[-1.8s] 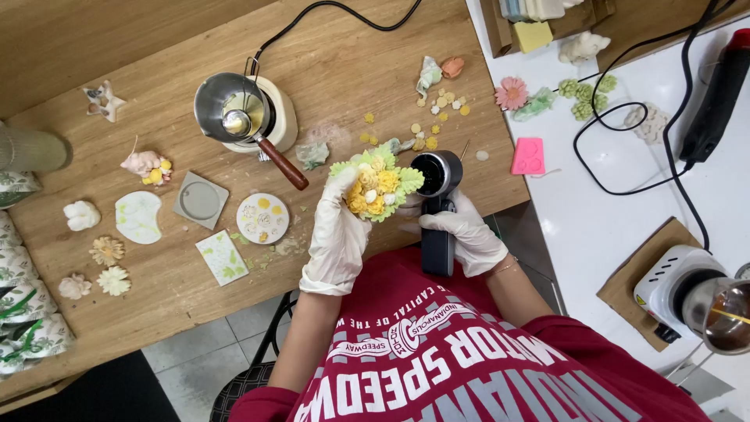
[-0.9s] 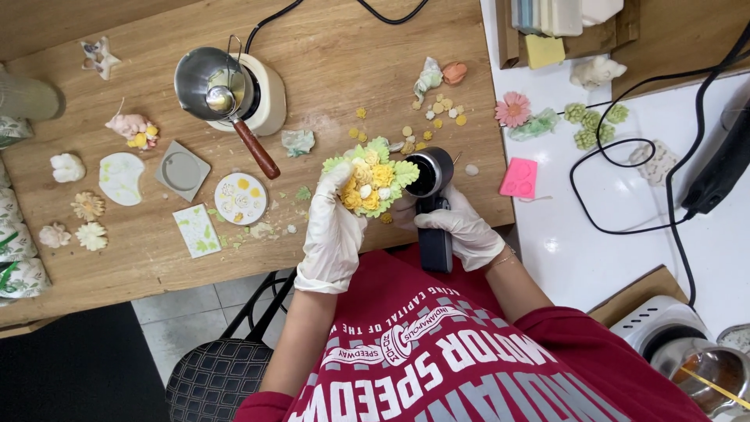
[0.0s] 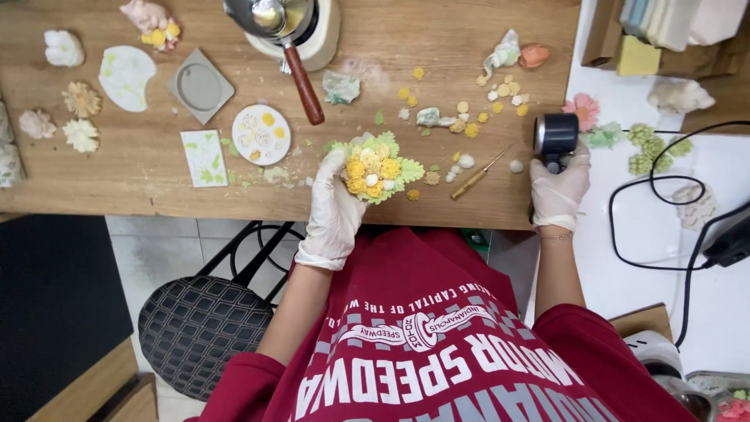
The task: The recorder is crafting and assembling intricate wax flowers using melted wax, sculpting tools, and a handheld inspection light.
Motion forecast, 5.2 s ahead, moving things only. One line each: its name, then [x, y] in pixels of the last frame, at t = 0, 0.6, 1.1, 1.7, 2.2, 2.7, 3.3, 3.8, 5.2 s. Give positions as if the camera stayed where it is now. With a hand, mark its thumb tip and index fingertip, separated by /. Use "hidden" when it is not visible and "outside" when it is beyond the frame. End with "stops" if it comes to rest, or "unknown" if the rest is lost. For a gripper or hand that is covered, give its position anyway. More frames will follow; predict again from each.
yellow and green wax flower arrangement: [375, 169] [346, 173] [350, 194] [352, 206] [349, 183] [357, 171] [342, 170] [345, 167] [351, 166]
black handheld inspection light: [553, 158] [532, 155] [518, 171] stops
left hand: [337, 152]/[355, 137] [300, 166]/[325, 150] [296, 188]/[334, 170] [303, 210]/[325, 195] [301, 181]/[319, 172] [306, 175]/[323, 167] [358, 196]/[340, 181] [361, 189]/[351, 179] [364, 181]/[349, 176]
right hand: [533, 160]/[566, 137] [483, 162]/[511, 129] [390, 170]/[374, 172] [397, 175]/[377, 182] [395, 142]/[371, 168] [410, 148]/[402, 160] [431, 176]/[424, 176] [431, 181]/[420, 182] [427, 183]/[418, 185]

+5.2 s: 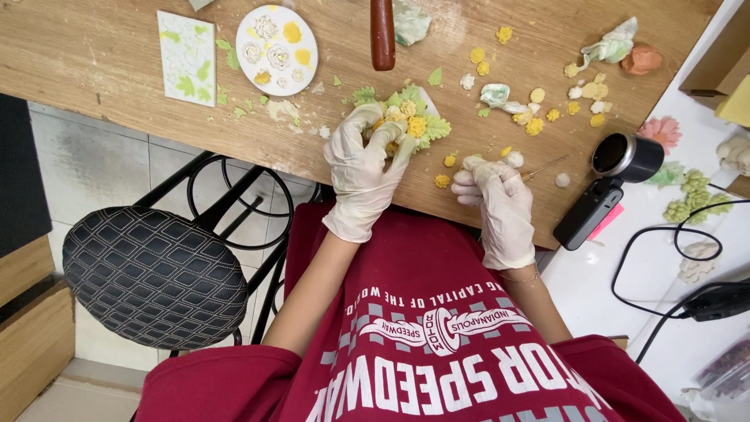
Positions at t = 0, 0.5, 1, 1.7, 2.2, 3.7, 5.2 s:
left hand: [410, 142]/[396, 131] [400, 152]/[364, 128] [511, 261]/[503, 245] [354, 136]/[342, 122] [352, 128]/[338, 127] [407, 162]/[392, 147] [398, 146]/[392, 129]
right hand: [484, 167]/[469, 164] [490, 167]/[475, 163] [501, 153]/[522, 76] [511, 161]/[505, 154] [504, 172]/[504, 166] [453, 159]/[442, 155] [405, 143]/[408, 136]

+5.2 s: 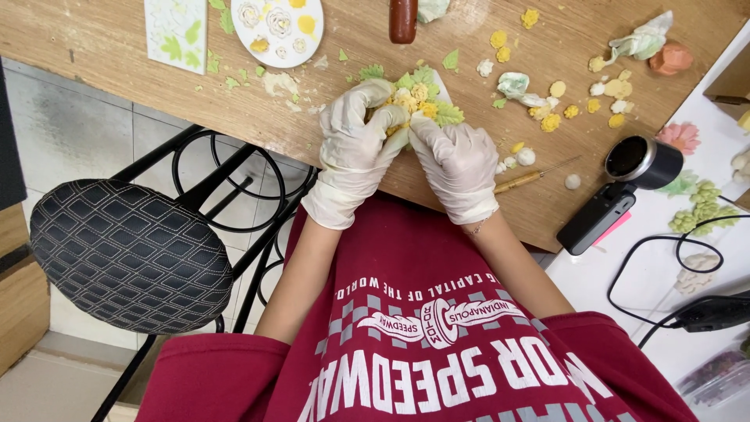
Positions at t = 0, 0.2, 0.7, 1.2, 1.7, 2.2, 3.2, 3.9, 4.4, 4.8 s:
small yellow wax bud: hidden hidden [381, 129] [348, 127] [367, 141] [372, 142] [371, 137] [372, 137] [369, 143] [367, 144]
left hand: [406, 134]/[403, 115] [408, 133]/[401, 118] [388, 139]/[379, 127] [356, 137]/[346, 124] [369, 144]/[360, 133] [374, 147]/[364, 135] [377, 144]/[368, 128] [377, 143]/[368, 130] [375, 149]/[364, 133] [376, 151]/[364, 134]
right hand: [413, 131]/[417, 123] [415, 134]/[420, 127] [412, 131]/[416, 117] [398, 126]/[409, 121] [399, 129]/[409, 127] [399, 125]/[411, 124] [412, 137]/[414, 129] [417, 133]/[407, 135] [403, 129]/[410, 122] [394, 135]/[407, 128]

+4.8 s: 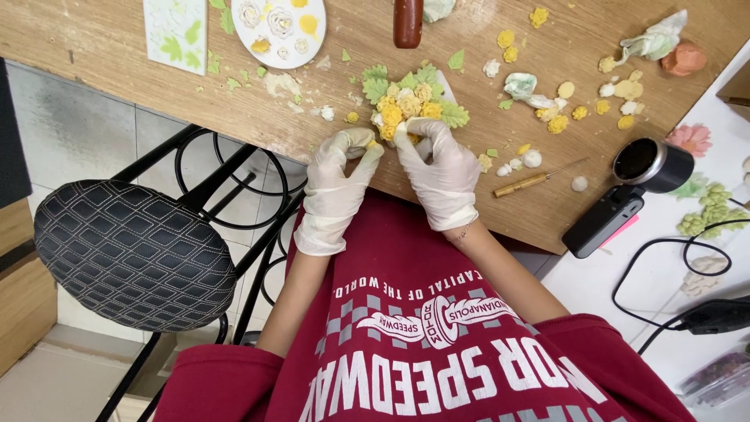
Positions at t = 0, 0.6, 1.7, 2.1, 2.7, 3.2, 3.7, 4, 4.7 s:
small white wax bud: [560, 103] [560, 103] [556, 96] [555, 94] [563, 97] [562, 86] [423, 125] [401, 120] [395, 111]
left hand: [380, 151]/[368, 134] [383, 150]/[373, 142] [362, 132]/[355, 132] [361, 135]/[355, 133] [366, 136]/[359, 135] [366, 137]/[360, 135] [361, 138]/[353, 136] [358, 136]/[353, 133] [352, 130]/[351, 127]
right hand: [399, 136]/[412, 128] [405, 126]/[415, 119] [573, 113]/[585, 102] [548, 101]/[563, 98] [557, 104]/[575, 99] [560, 93]/[569, 92] [431, 127]/[436, 125] [405, 125]/[408, 128] [404, 116]/[410, 112]

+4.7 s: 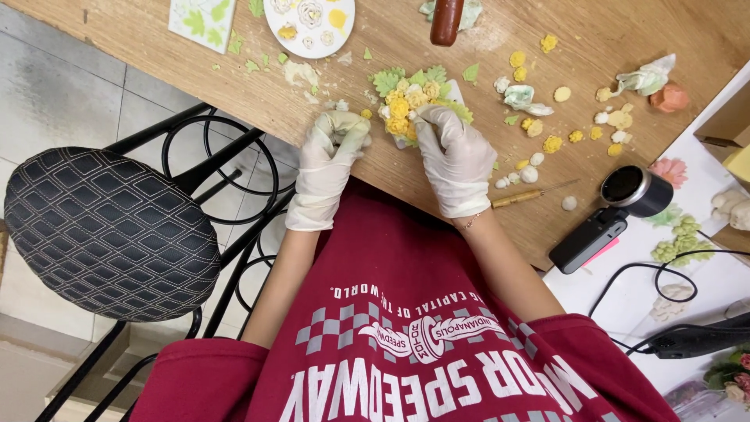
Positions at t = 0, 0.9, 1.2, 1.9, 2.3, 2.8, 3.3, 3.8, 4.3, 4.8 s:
small yellow wax bud: hidden hidden hidden hidden hidden [425, 165] [426, 145] [429, 120] stops
left hand: [365, 129]/[364, 127] [380, 126]/[376, 121] [381, 124]/[376, 120] [384, 125]/[379, 121] [385, 126]/[380, 121] [427, 175]/[424, 162] [425, 156]/[428, 144] [385, 131]/[376, 111] [418, 128]/[420, 104] [422, 117]/[418, 87]
right hand: [420, 120]/[427, 117] [418, 115]/[425, 112] [417, 117]/[424, 115] [414, 121]/[424, 104] [454, 133]/[472, 110] [441, 167]/[433, 159] [442, 146]/[435, 150] [441, 119]/[436, 125] [438, 126]/[437, 130] [432, 128]/[439, 132]

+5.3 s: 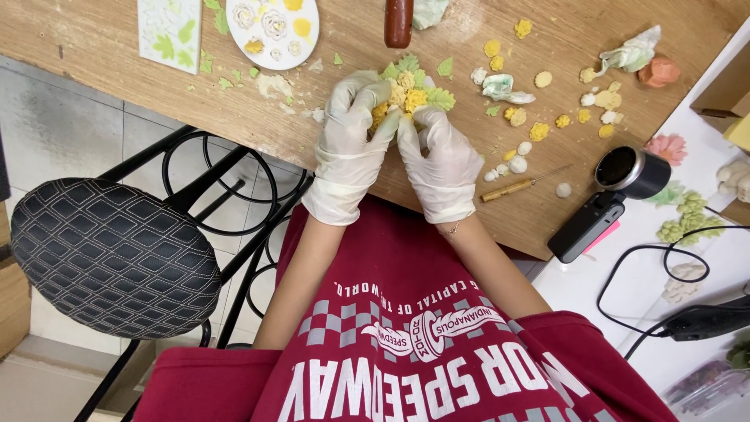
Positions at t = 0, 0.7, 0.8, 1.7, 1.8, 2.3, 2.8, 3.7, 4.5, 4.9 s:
yellow and green wax flower arrangement: [402, 93] [410, 100] [413, 101] [416, 96] [416, 97] [403, 99] [396, 92] [390, 102] [387, 97] [385, 98]
small yellow wax bud: [408, 115] [493, 139] [519, 140] hidden hidden hidden hidden hidden hidden hidden
left hand: [397, 115]/[388, 88] [404, 116]/[398, 100] [405, 113]/[399, 102] [410, 120]/[397, 119] [399, 121]/[388, 124] [364, 115]/[352, 77] [350, 107]/[352, 81] [391, 165]/[385, 146] [351, 113]/[344, 104] [343, 106]/[337, 78]
right hand: [402, 125]/[418, 118] [486, 143]/[499, 145] [515, 145]/[529, 146] [561, 147]/[561, 144] [539, 148]/[540, 141] [395, 134]/[408, 117] [392, 119]/[403, 111] [391, 179]/[397, 157] [388, 145]/[399, 114] [384, 131]/[395, 117]

